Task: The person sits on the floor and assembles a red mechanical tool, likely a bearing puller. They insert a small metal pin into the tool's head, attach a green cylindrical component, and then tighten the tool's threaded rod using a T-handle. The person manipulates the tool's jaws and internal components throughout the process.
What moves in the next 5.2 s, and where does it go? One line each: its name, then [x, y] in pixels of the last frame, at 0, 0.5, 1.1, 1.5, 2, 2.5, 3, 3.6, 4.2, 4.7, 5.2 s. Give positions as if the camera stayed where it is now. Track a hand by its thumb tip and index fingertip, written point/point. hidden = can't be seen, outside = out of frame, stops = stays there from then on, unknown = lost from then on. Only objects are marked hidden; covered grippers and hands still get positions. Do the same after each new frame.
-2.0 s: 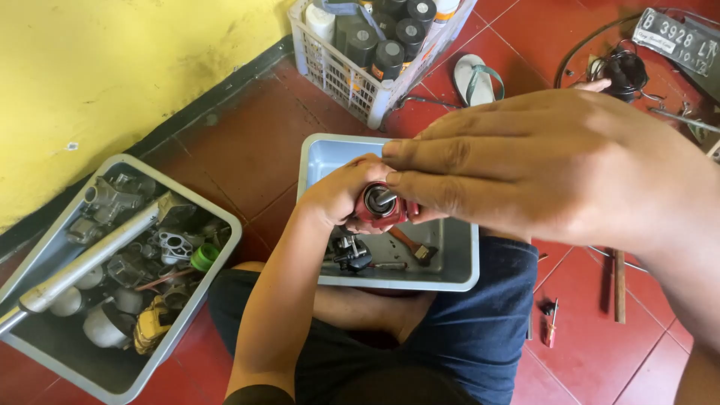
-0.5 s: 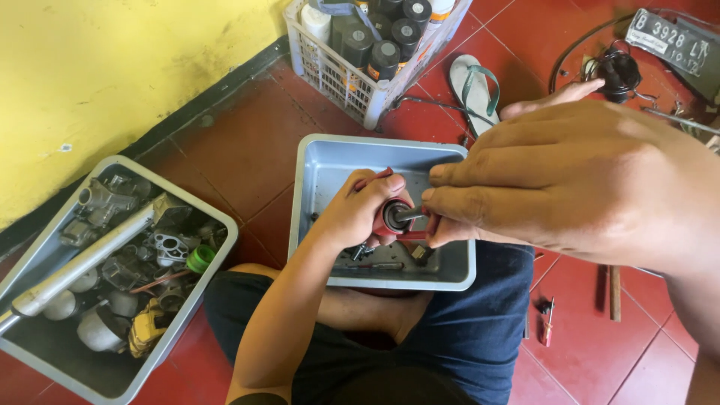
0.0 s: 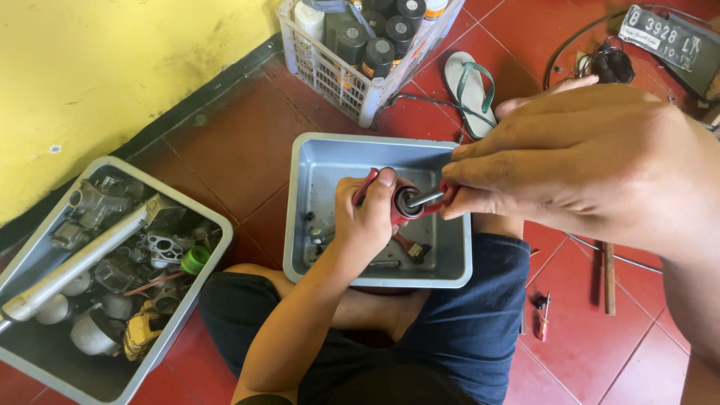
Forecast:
silver fork leg with red T-handle tool: [401, 206] [400, 200] [387, 208] [402, 206] [400, 198] [415, 228] [412, 241] [415, 253] [416, 273] [416, 277] [437, 250]
left hand: [391, 173]/[411, 199] [391, 184]/[408, 186] [362, 213]/[398, 186] [384, 201]/[415, 177] [369, 199]/[381, 169] [407, 209]/[405, 270] [400, 204]/[385, 268] [392, 231]/[384, 264] [398, 249]/[380, 287] [403, 239]/[389, 264] [426, 198]/[391, 250]
right hand: [480, 207]/[465, 178] [469, 178]/[467, 159] [440, 225]/[443, 187] [383, 239]/[378, 208] [406, 217]/[374, 210] [407, 240]/[388, 240] [381, 252]/[392, 249] [468, 257]/[402, 229] [434, 275]/[403, 253] [425, 280]/[405, 248] [568, 260]/[480, 208]

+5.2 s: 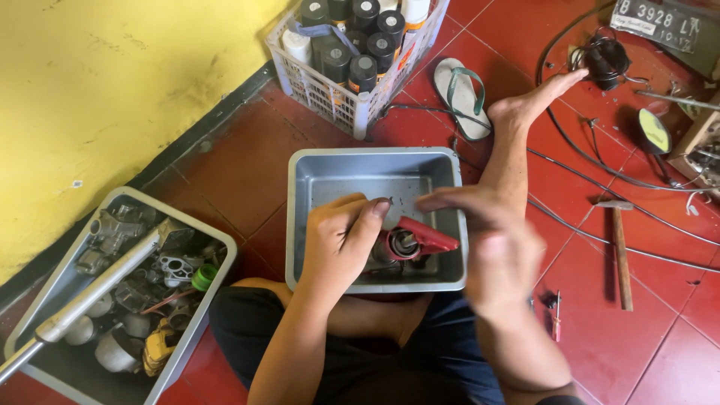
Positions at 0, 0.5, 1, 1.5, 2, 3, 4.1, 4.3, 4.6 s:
silver fork leg with red T-handle tool: [401, 244] [410, 237] [404, 230] [401, 214] [404, 212] [414, 218] [406, 212] [411, 211] [402, 207]
left hand: [384, 196]/[360, 248] [396, 197]/[401, 217] [382, 211]/[412, 221] [373, 199]/[415, 211] [375, 186]/[412, 199] [401, 178]/[423, 222] [392, 170]/[419, 211] [391, 173]/[418, 215] [383, 163]/[415, 208]
right hand: [506, 237]/[437, 201] [356, 155]/[346, 154] [348, 142]/[359, 187] [420, 179]/[414, 163] [443, 202]/[434, 180] [474, 196]/[450, 201] [477, 177]/[439, 174] [474, 154]/[420, 137] [455, 235]/[426, 225]

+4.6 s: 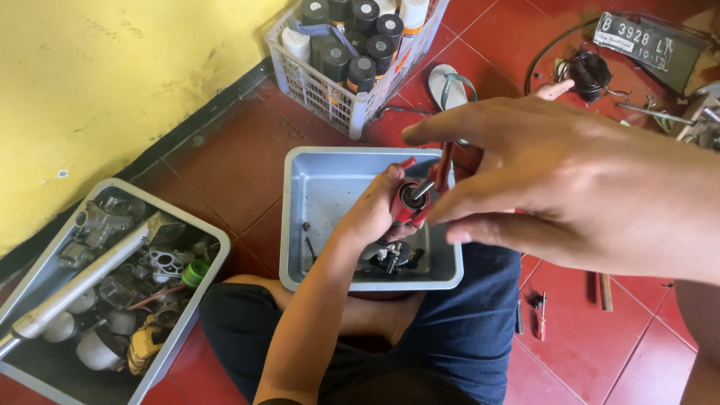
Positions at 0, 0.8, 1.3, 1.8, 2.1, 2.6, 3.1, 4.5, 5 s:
silver fork leg with red T-handle tool: [408, 206] [411, 211] [420, 214] [436, 228] [422, 231] [399, 252] [382, 230] [375, 225] [377, 222]
left hand: [392, 160]/[422, 208] [391, 170]/[431, 200] [400, 183]/[437, 214] [443, 208]/[464, 216] [470, 234]/[468, 224] [484, 296]/[461, 264] [456, 274]/[444, 242] [444, 259]/[435, 246] [450, 258]/[447, 243]
right hand: [474, 236]/[445, 224] [450, 211]/[439, 190] [480, 223]/[494, 173] [559, 277]/[572, 224] [555, 298]/[555, 263] [529, 342]/[536, 337] [494, 285]/[502, 282] [491, 283]/[506, 257] [495, 271]/[502, 260]

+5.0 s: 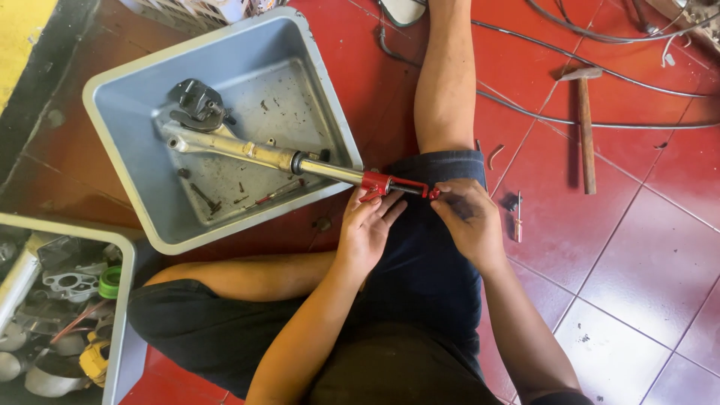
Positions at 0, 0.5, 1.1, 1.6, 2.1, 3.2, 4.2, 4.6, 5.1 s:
green plastic cylinder: [110, 282] [110, 282] [110, 282] [110, 282] [126, 301] [150, 286] [230, 249] [294, 209] [352, 235]
left hand: [380, 199]/[375, 180] [344, 206]/[361, 198] [235, 267]/[252, 257] [94, 352]/[108, 301] [49, 391]/[66, 333] [43, 395]/[62, 337] [212, 290]/[170, 263] [294, 245]/[264, 209] [358, 260]/[353, 219]
right hand: [434, 201]/[439, 186] [425, 224]/[416, 215] [267, 294]/[258, 291] [97, 371]/[82, 373] [55, 377]/[34, 380] [95, 343]/[63, 331] [203, 288]/[192, 254] [286, 237]/[286, 209] [364, 261]/[363, 224]

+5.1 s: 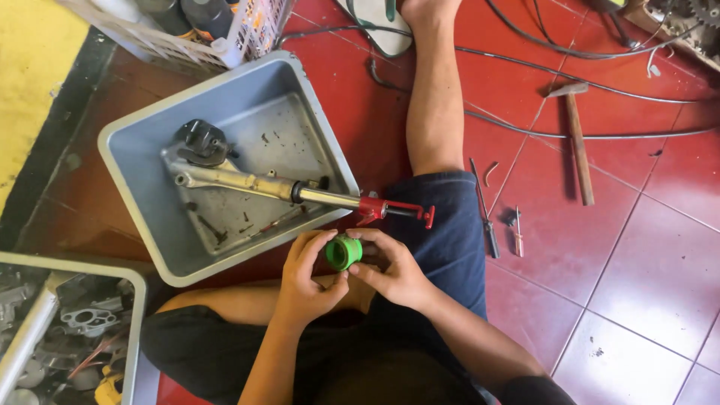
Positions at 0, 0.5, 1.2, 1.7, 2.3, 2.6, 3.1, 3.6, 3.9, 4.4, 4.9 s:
silver fork leg with red T-handle tool: [302, 194] [302, 194] [302, 194] [302, 194] [302, 194] [302, 194] [302, 194] [302, 194] [304, 173] [301, 148] [303, 144]
green plastic cylinder: [344, 252] [377, 242] [388, 232] [387, 237] [412, 252] [421, 250] [396, 256] [332, 234] [273, 224] [284, 190] [285, 184]
left hand: [345, 271]/[337, 233] [386, 255]/[389, 221] [390, 245]/[393, 216] [385, 251]/[381, 222] [426, 278]/[423, 238] [438, 275]/[438, 235] [412, 285]/[394, 252] [327, 244]/[316, 231] [253, 232]/[254, 221] [259, 199]/[268, 198] [253, 188]/[275, 186]
right hand: [350, 272]/[348, 238] [390, 253]/[383, 230] [393, 246]/[384, 222] [381, 257]/[396, 226] [434, 274]/[425, 246] [445, 278]/[437, 250] [416, 277]/[397, 264] [374, 241]/[380, 215] [340, 214]/[356, 181] [340, 169]/[346, 149] [341, 162]/[348, 140]

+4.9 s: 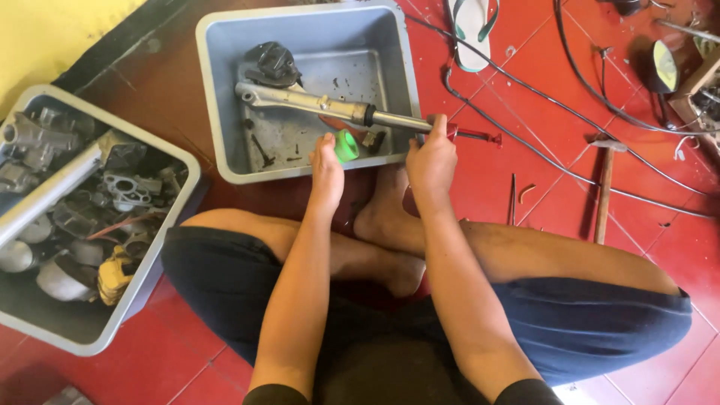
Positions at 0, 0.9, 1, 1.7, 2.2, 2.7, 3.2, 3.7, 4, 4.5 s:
silver fork leg with red T-handle tool: [372, 116] [363, 131] [361, 134] stops
green plastic cylinder: [344, 146] [346, 157] [343, 163] [341, 177] [348, 170] [296, 137] [265, 137] [273, 151] stops
dark metal bolt: [261, 150] [261, 150] [261, 150] [261, 150] [261, 150] [261, 150] [261, 150] [261, 150] [251, 157] [279, 162]
left hand: [327, 135]/[341, 143] [335, 141]/[347, 154] [334, 149]/[339, 161] [324, 162]/[333, 161] [331, 159]/[345, 160] [270, 127]/[281, 133] [133, 102]/[161, 101] [128, 111]/[145, 108] [121, 109]/[140, 106] [146, 110]/[158, 107]
right hand: [412, 141]/[428, 122] [395, 170]/[423, 145] [388, 182]/[419, 150] [347, 202]/[356, 153] [351, 193]/[355, 155] [305, 157]/[307, 132] [272, 149]/[275, 129] [275, 147]/[268, 139] [244, 152]/[251, 147] [245, 136]/[253, 144]

